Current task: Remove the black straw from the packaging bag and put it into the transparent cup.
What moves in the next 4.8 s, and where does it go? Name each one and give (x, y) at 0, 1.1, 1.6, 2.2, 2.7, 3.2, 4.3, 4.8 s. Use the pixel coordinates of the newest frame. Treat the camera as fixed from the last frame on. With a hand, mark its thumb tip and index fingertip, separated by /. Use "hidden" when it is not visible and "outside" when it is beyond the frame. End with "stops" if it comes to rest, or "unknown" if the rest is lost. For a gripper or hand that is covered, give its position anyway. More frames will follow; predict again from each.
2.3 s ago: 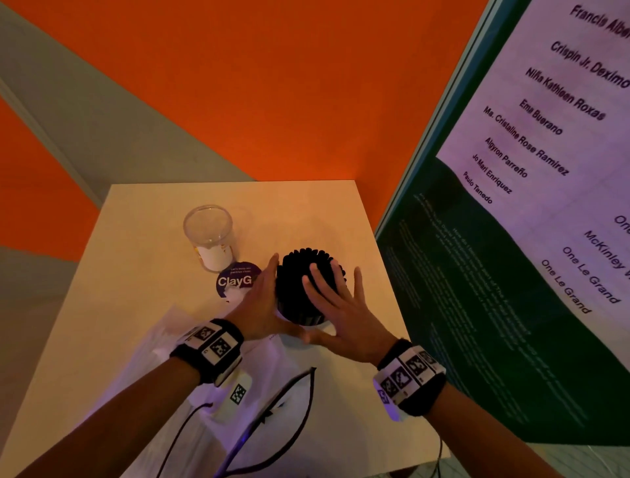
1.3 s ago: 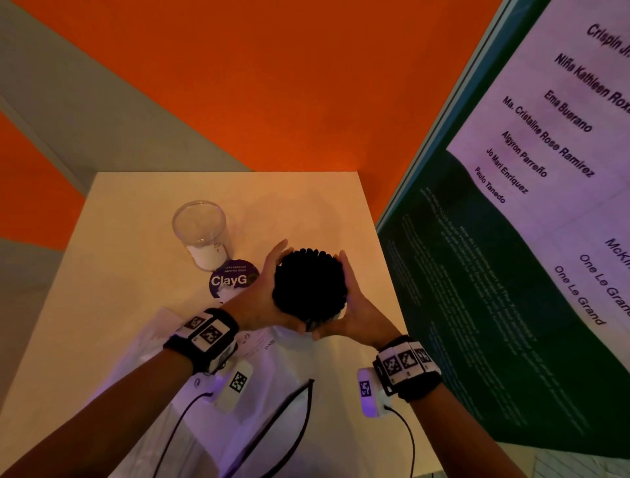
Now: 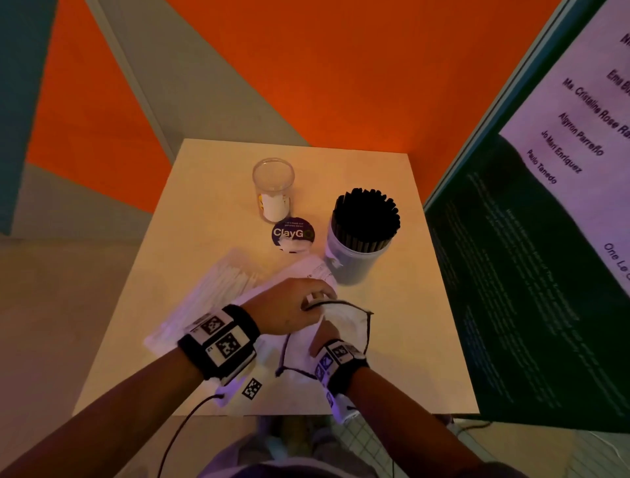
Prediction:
large translucent cup of black straws: (358, 240) (358, 240) (361, 236) (359, 234) (362, 227) (367, 230) (362, 223) (369, 232)
frosted bag with black zipper: (300, 320) (314, 324) stops
bunch of black straws: hidden (395, 242) (406, 182) (401, 163) (381, 202) (372, 208) hidden hidden
left hand: (323, 307)/(336, 295) (360, 270)/(368, 277) (355, 250)/(343, 208) (351, 254)/(336, 200) (373, 235)/(361, 182) (379, 206)/(382, 172) (354, 254)/(342, 178) (393, 226)/(397, 194)
right hand: (306, 340)/(308, 325) (414, 206)/(433, 173) (406, 154)/(416, 152) (393, 143)/(402, 141) (359, 214)/(364, 213) (358, 225)/(365, 203) (365, 254)/(379, 205) (357, 255)/(375, 204)

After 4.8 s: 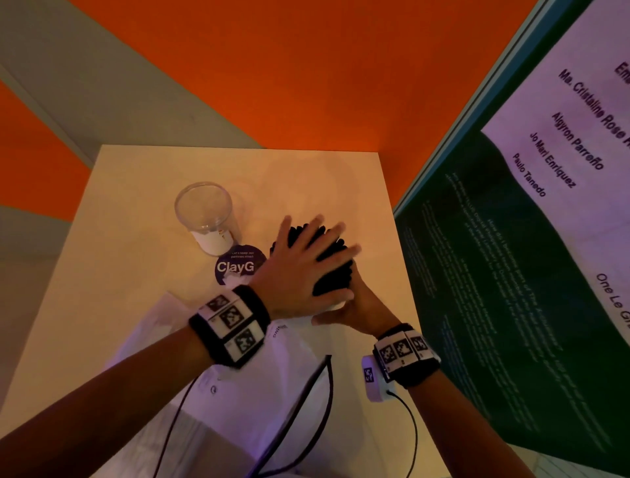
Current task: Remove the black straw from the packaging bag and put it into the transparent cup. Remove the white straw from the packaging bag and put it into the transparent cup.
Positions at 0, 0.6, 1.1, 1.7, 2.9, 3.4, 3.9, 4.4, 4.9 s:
large translucent cup of black straws: (325, 283) (358, 252) stops
frosted bag with black zipper: (264, 389) (264, 389) (305, 383) (337, 396) stops
small clear cup with label: (207, 218) (207, 218) (207, 218) (200, 219) (220, 266) stops
clear bag of white straws: (153, 404) (153, 404) (153, 404) (131, 424) outside outside outside outside (96, 414)
left hand: (349, 293)/(355, 243) (252, 356)/(250, 350) (253, 362)/(263, 338) (155, 345)/(129, 307) (131, 356)/(133, 322) (151, 361)/(157, 358) (127, 378)/(143, 362) (4, 356)/(16, 351) (212, 370)/(212, 364)
right hand: (309, 319)/(332, 244) (346, 283)/(387, 234) (309, 418)/(302, 376) (201, 244)/(200, 217) (232, 319)/(220, 313) (260, 332)/(254, 338) (210, 320)/(214, 315) (182, 317)/(189, 318) (214, 370)/(220, 375)

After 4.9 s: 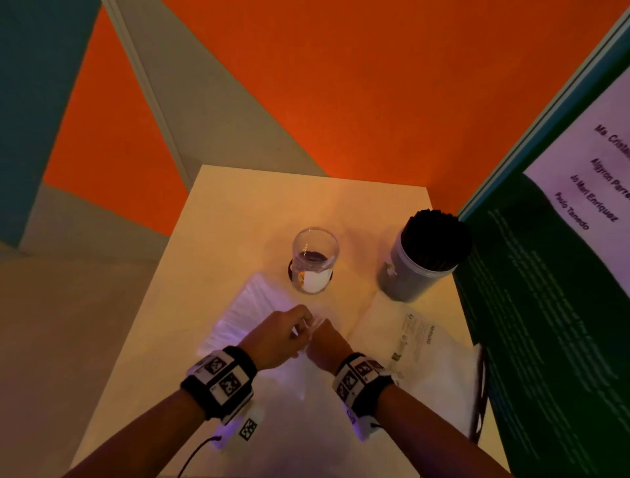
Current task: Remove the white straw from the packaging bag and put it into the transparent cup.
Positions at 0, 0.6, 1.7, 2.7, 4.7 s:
clear bag of white straws: (264, 325) (275, 301) (292, 311) (292, 311) (272, 332)
bunch of white straws: hidden hidden (353, 226) (324, 252) (324, 252)
left hand: (311, 332)/(311, 327) (319, 317)/(315, 314) (350, 254)/(345, 251) (330, 341)/(323, 331) (386, 360)/(374, 292)
right hand: (298, 344)/(301, 350) (312, 327)/(314, 320) (351, 219)/(348, 214) (361, 351)/(349, 356) (448, 322)/(459, 328)

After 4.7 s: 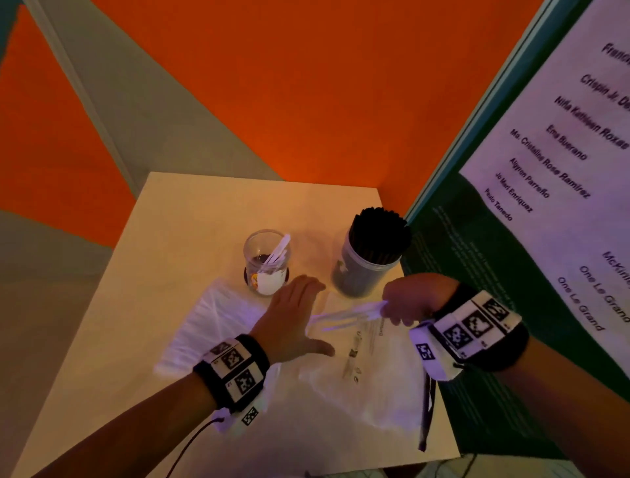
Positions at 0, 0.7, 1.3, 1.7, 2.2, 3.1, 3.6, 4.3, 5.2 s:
clear bag of white straws: (222, 335) (252, 341) (252, 341) (252, 341) (252, 341) (219, 340) (203, 347) (212, 356) (234, 312)
bunch of white straws: (349, 315) (292, 249) (280, 206) (284, 218) (271, 252) hidden hidden hidden hidden
bunch of white straws: hidden hidden hidden hidden hidden hidden hidden (340, 347) (293, 265)
left hand: (334, 351)/(322, 288) (301, 255)/(304, 265) (288, 226)/(288, 219) (276, 274)/(252, 226) (273, 276)/(241, 229) (268, 353)/(264, 353) (256, 360)/(252, 361) (291, 360)/(278, 334) (282, 279)/(284, 269)
right hand: (388, 309)/(395, 313) (288, 202)/(274, 214) (274, 200)/(272, 174) (293, 192)/(293, 179) (288, 242)/(296, 225) (269, 341)/(269, 350) (263, 362)/(269, 351) (381, 339)/(381, 336) (325, 209)/(299, 221)

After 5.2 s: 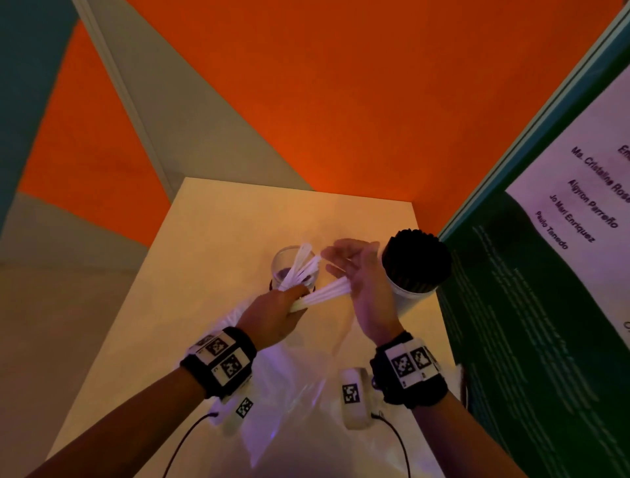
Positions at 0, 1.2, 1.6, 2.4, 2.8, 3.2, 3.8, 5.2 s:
clear bag of white straws: (271, 379) (271, 379) (235, 398) (226, 395) (228, 376) (241, 372) (254, 379) (254, 379)
bunch of white straws: hidden hidden hidden hidden hidden (381, 377) (330, 313) hidden
left hand: (309, 305)/(311, 293) (309, 382)/(288, 356) (287, 386)/(284, 384) (274, 399)/(271, 398) (278, 392)/(274, 393) (333, 390)/(321, 354) (309, 314)/(308, 306) (149, 283)/(140, 265)
right hand: (362, 240)/(332, 248) (360, 328)/(344, 331) (293, 384)/(292, 380) (276, 391)/(282, 385) (292, 398)/(293, 408) (421, 383)/(425, 374) (374, 254)/(332, 278) (323, 242)/(320, 227)

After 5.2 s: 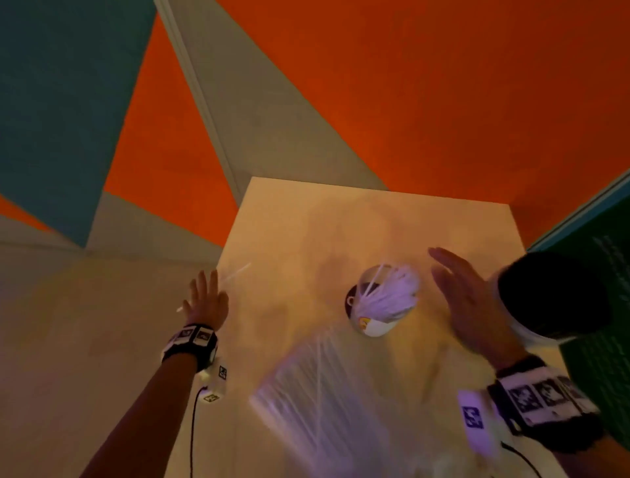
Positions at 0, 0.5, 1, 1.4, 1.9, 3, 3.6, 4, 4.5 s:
clear bag of white straws: (330, 404) (330, 404) (330, 404) (330, 404) (330, 404) (330, 404) (325, 411) (327, 417) (328, 410)
single white straw: (217, 287) (241, 292) (408, 264) (431, 288) hidden hidden hidden hidden hidden
left hand: (224, 294)/(215, 275) (237, 296)/(246, 282) (368, 275)/(377, 268) (385, 321)/(375, 272) (376, 309)/(364, 286) outside/(395, 423) (392, 457)/(391, 437) (391, 464)/(391, 448) (404, 465)/(404, 445)
right hand: (436, 272)/(428, 251) (434, 276)/(426, 259) (417, 267)/(424, 246) (446, 265)/(438, 249) (369, 276)/(372, 258) (457, 390)/(450, 403) (360, 439)/(365, 425) (360, 440)/(361, 430) outside

